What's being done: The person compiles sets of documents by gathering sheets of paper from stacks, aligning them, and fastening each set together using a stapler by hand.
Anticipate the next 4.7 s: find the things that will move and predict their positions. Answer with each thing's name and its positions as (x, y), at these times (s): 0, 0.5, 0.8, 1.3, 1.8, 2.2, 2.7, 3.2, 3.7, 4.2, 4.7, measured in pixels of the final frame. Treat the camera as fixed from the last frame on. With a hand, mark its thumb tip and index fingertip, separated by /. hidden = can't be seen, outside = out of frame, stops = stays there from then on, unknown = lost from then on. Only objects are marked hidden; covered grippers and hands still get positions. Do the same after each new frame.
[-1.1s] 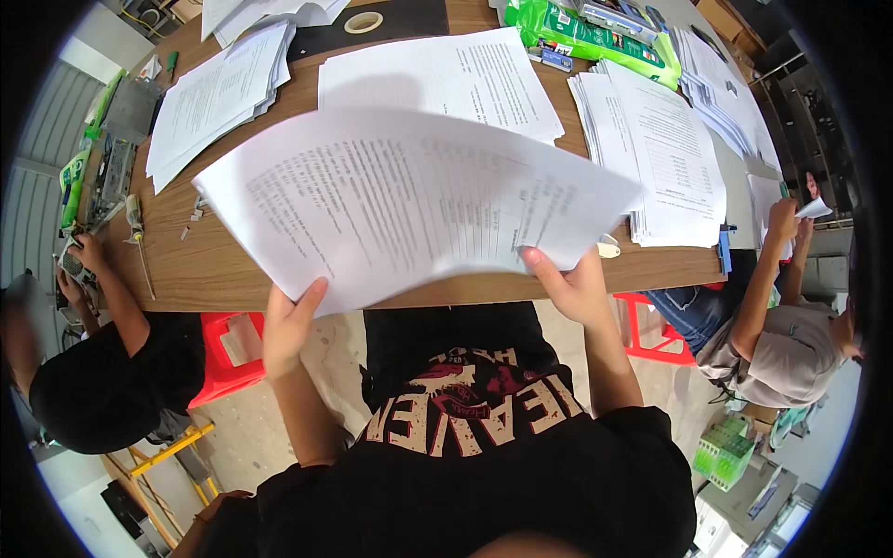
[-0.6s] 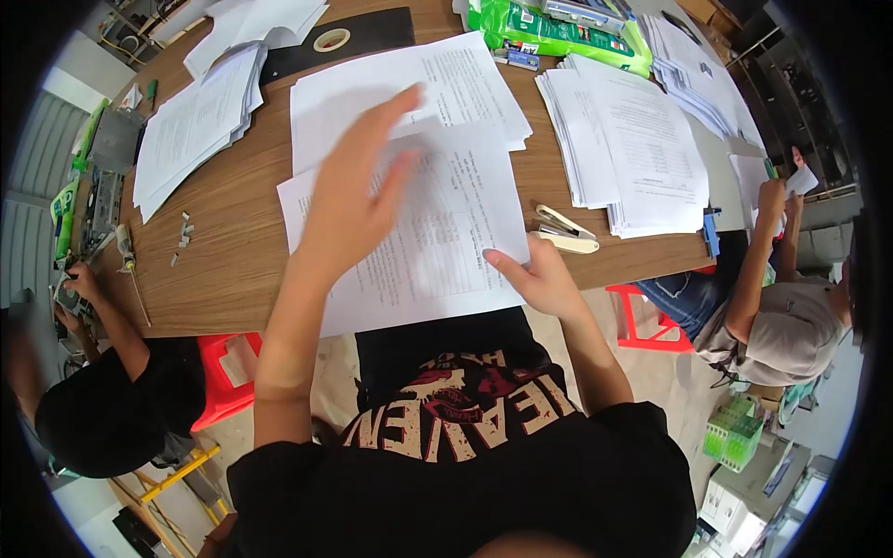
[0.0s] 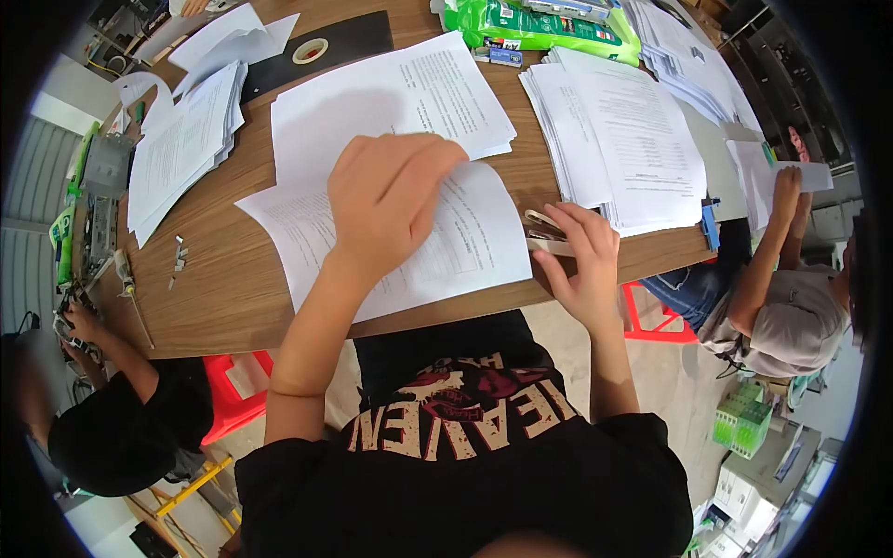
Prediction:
set of printed sheets: (402, 244) (394, 261) (390, 263) (391, 265) (389, 266) (397, 266) (349, 109) (383, 116) stops
cream stapler: (553, 234) (559, 199) (532, 194) (523, 198) (547, 207) (551, 230) stops
printed sheet with a table: (639, 139) (639, 139) (639, 139) (639, 139) (639, 139) (639, 139) (639, 139) (639, 139) (639, 139) (639, 139) (647, 123)
left hand: (436, 166)/(451, 153) (469, 191)/(485, 176) (468, 183)/(491, 165) (474, 188)/(508, 155) (459, 175)/(488, 144) (469, 197)/(492, 171) (190, 188)/(182, 163) (340, 189)/(342, 170) (347, 191)/(344, 171) (583, 134)/(586, 112) (632, 109)/(631, 113)
right hand: (546, 249)/(562, 209) (551, 216)/(566, 172) (524, 218)/(539, 176) (523, 221)/(532, 176) (535, 226)/(546, 193) (500, 221)/(499, 195) (535, 101)/(509, 80) (493, 114)/(496, 99) (520, 120)/(533, 102) (651, 164)/(652, 146) (650, 168)/(652, 145)

